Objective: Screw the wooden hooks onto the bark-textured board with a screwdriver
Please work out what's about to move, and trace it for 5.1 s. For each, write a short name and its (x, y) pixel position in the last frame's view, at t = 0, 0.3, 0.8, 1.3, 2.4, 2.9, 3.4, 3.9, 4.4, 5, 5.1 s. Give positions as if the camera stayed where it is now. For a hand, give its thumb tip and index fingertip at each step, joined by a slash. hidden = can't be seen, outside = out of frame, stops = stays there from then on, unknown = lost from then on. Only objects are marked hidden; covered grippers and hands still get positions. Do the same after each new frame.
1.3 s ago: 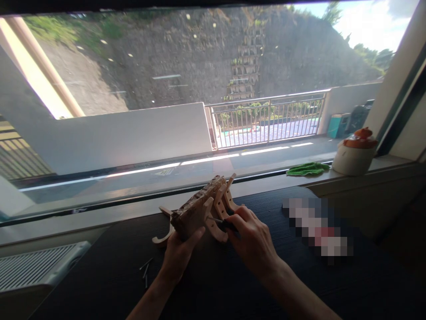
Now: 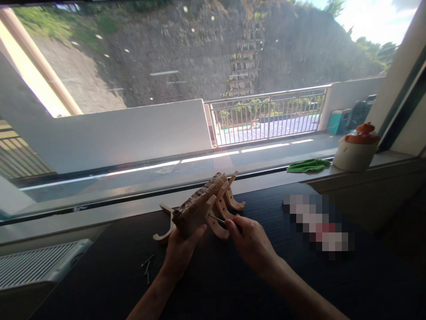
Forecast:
black-handled screwdriver: (228, 223) (226, 224) (230, 223) (228, 221) (229, 221) (228, 224) (228, 220) (231, 218) (224, 240) stops
right hand: (231, 222)/(229, 230) (231, 231)/(226, 222) (230, 222)/(228, 225) (234, 227)/(228, 224) (235, 226)/(229, 221) (231, 230)/(228, 217) (233, 226)/(228, 219) (234, 225)/(231, 224) (225, 245)/(220, 233) (226, 245)/(221, 238) (225, 246)/(221, 239)

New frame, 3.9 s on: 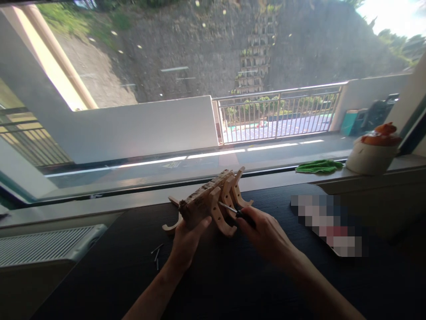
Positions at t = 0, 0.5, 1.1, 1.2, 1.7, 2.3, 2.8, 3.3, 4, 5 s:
black-handled screwdriver: (239, 213) (230, 234) (231, 235) (231, 236) (231, 237) (237, 216) (237, 219) (240, 219) (237, 219) (237, 219)
right hand: (242, 220)/(239, 219) (232, 239)/(227, 227) (233, 239)/(228, 232) (232, 240)/(228, 233) (232, 243)/(229, 223) (244, 222)/(234, 211) (242, 223)/(232, 213) (243, 222)/(234, 216) (242, 225)/(232, 214) (240, 226)/(231, 215)

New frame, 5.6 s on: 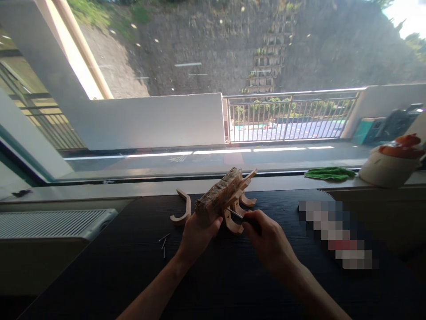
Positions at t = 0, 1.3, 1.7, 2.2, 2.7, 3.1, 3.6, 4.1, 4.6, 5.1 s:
right hand: (249, 224)/(244, 219) (250, 226)/(248, 219) (249, 220)/(247, 227) (253, 225)/(249, 217) (249, 223)/(244, 225) (255, 223)/(249, 216) stops

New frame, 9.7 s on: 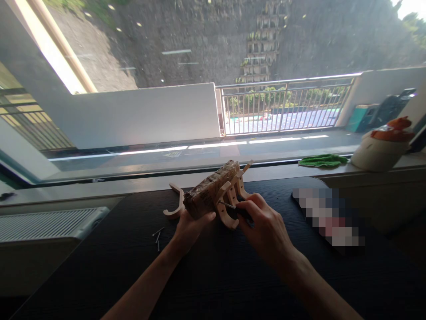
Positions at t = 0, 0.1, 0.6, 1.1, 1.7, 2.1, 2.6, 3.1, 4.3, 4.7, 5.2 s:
bark-textured board with wooden hooks: (212, 190) (212, 190) (213, 190) (212, 189) (213, 190) (212, 190) (213, 190) (212, 190) (213, 189) (208, 189) (206, 198)
left hand: (215, 214)/(213, 200) (215, 214)/(214, 200) (215, 215)/(214, 200) (215, 214)/(213, 199) (215, 215)/(213, 200) (215, 215)/(212, 200) (215, 214)/(213, 200) (214, 214)/(213, 200) (215, 215)/(213, 204) (209, 209)/(209, 198) (202, 209)/(205, 198)
right hand: (245, 217)/(238, 209) (244, 216)/(238, 208) (240, 214)/(237, 211) (244, 213)/(239, 209) (240, 223)/(238, 203) (245, 213)/(240, 209) (239, 220)/(237, 207) (242, 214)/(234, 208) (242, 210)/(241, 218) (245, 216)/(235, 202) (245, 214)/(236, 199)

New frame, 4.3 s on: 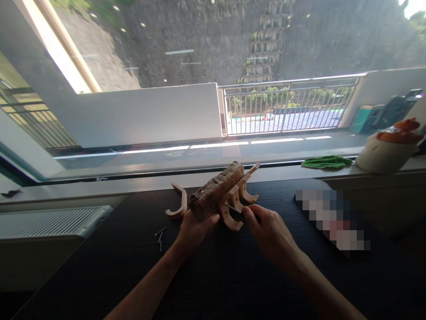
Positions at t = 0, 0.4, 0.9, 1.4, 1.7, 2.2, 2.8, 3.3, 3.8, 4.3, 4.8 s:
bark-textured board with wooden hooks: (216, 190) (211, 190) (209, 199) (210, 200) (211, 200) (212, 193) (211, 191) (212, 192) stops
black-handled screwdriver: (244, 212) (241, 210) (238, 205) (234, 208) (234, 211) (236, 211) (236, 212) (238, 213) (240, 213) (239, 211) (241, 215)
left hand: (218, 216)/(216, 205) (213, 210)/(212, 198) (205, 209)/(209, 199) (208, 211)/(210, 201) (208, 211)/(210, 200) (212, 214)/(213, 201) (213, 214)/(213, 201) stops
right hand: (246, 211)/(245, 220) (248, 217)/(239, 203) (249, 216)/(241, 201) (242, 220)/(236, 207) (241, 221)/(235, 209) (243, 218)/(236, 210) (242, 219)/(241, 213) (242, 221)/(244, 212) (245, 213)/(243, 219) (247, 217)/(243, 212) (243, 219)/(241, 218)

